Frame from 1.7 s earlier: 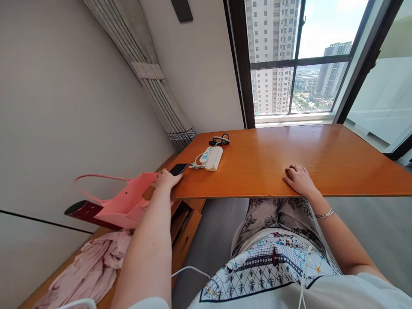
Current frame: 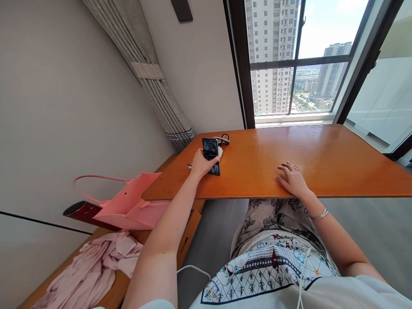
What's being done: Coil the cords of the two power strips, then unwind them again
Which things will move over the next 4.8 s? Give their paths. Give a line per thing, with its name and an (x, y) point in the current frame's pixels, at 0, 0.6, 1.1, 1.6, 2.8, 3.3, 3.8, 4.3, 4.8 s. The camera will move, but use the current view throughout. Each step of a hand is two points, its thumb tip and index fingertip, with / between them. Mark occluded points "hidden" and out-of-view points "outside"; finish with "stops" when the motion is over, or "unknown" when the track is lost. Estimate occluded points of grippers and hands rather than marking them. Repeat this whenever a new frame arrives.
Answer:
black smartphone: (211, 156) (257, 168) (258, 168) (259, 168) (258, 169) stops
left hand: (218, 157)/(208, 152) (250, 158)/(255, 162) (251, 163)/(252, 163) (251, 164)/(252, 162) (252, 167)/(251, 163) (248, 161)/(251, 161) (252, 163)/(253, 163) (257, 162)/(255, 162) (259, 168)/(255, 163)
right hand: (278, 176)/(277, 168) (256, 186)/(257, 173) (263, 174)/(260, 174) (263, 176)/(260, 173) (263, 181)/(259, 176) stops

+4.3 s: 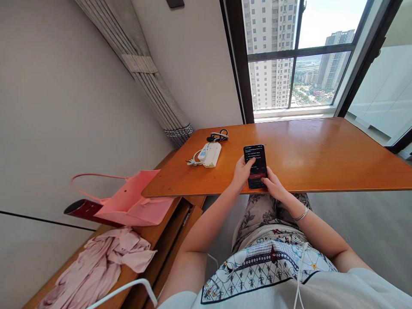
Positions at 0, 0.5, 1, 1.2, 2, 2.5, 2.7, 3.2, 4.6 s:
black smartphone: (256, 167) (256, 167) (256, 166) (256, 166) (257, 166) (257, 166) (257, 166) (258, 164) (247, 161)
left hand: (256, 157)/(254, 157) (258, 163)/(254, 158) (262, 168)/(250, 152) (263, 169)/(251, 152) (249, 160)/(252, 153) (248, 158)/(252, 154) (248, 157)/(253, 153) (266, 171)/(255, 156) (255, 167)/(241, 153)
right hand: (261, 179)/(257, 173) (261, 178)/(258, 174) (261, 180)/(260, 174) (262, 180)/(259, 174) (261, 179)/(258, 172) (261, 179)/(258, 172) (261, 180)/(258, 173) (257, 184)/(257, 173) (272, 177)/(268, 170)

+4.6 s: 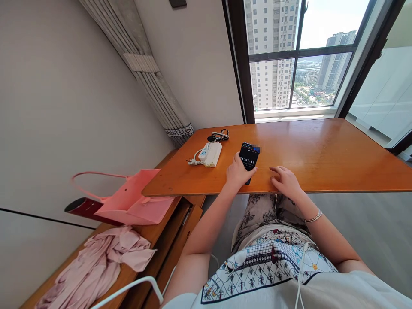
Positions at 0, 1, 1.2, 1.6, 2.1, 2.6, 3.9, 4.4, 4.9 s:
black smartphone: (248, 161) (181, 160) (176, 167) (176, 170) (177, 171) (176, 169) (175, 159) (175, 165) (176, 171)
left hand: (255, 168)/(242, 153) (194, 162)/(173, 157) (187, 169)/(168, 164) (185, 171)/(165, 167) (187, 172)/(165, 165) (187, 172)/(164, 163) (185, 160)/(164, 149) (184, 169)/(164, 159) (184, 170)/(166, 167)
right hand: (272, 178)/(268, 170) (277, 176)/(277, 171) stops

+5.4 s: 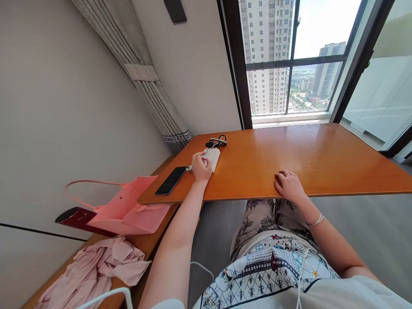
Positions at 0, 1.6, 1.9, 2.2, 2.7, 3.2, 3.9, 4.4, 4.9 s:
cream power strip with black cord: (212, 159) (211, 161) (214, 162) (224, 164) (243, 174) (241, 168) (234, 171) stops
white power strip with white cord: (205, 153) (205, 155) (207, 155) (220, 156) (237, 169) (239, 165) (242, 162) stops
left hand: (208, 159)/(206, 154) (218, 164)/(204, 156) (219, 164)/(208, 158) (226, 168)/(219, 162) (239, 182)/(241, 170) (245, 175)/(246, 156) (270, 169)/(270, 163) (266, 166)/(267, 164) (266, 170)/(272, 170)
right hand: (276, 181)/(275, 176) (276, 181)/(275, 177) (276, 181)/(276, 176) (274, 180)/(275, 169) (276, 171)/(278, 158) (278, 167)/(280, 155) (279, 165)/(278, 164) (278, 162)/(280, 162) (287, 157)/(281, 161)

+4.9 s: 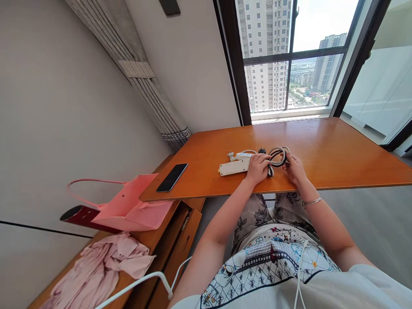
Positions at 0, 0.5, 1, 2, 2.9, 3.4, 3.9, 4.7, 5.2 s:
white power strip with white cord: (244, 156) (256, 149) (256, 149) (256, 150) (256, 149) (255, 148) (257, 149) (256, 144) (258, 141)
left hand: (265, 165)/(272, 165) (271, 167)/(275, 158) (270, 165)/(272, 162) (267, 160)/(266, 157) (259, 162)/(263, 155) (261, 164)/(264, 160) (259, 162)/(262, 161) (272, 170)/(271, 167) (272, 167)/(270, 170)
right hand: (285, 152)/(280, 156) (276, 160)/(274, 155) (276, 159)/(280, 154) (286, 144)/(291, 144) (317, 145)/(310, 145) (311, 156)/(306, 148) (273, 165)/(274, 161) (273, 140)/(272, 139) (288, 130)/(283, 125)

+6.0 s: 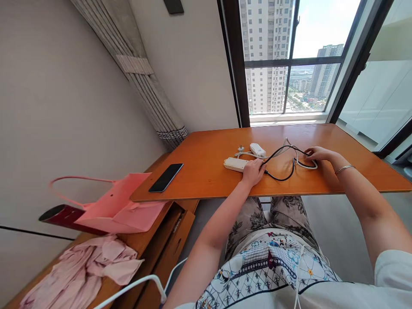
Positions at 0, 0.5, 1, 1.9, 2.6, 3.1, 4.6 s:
cream power strip with black cord: (237, 164) (237, 164) (237, 164) (247, 166) (248, 170) (254, 170) (256, 195)
left hand: (265, 164)/(264, 166) (266, 165)/(265, 168) (267, 166)/(264, 168) (244, 127)/(241, 139) (237, 117)/(238, 130) (255, 128)/(258, 137) (266, 135)/(257, 158)
right hand: (305, 160)/(303, 155) (311, 152)/(314, 155) (315, 143)/(315, 146) (284, 151)/(284, 153) (287, 135)/(289, 136) (269, 164)/(264, 159) (276, 128)/(273, 129)

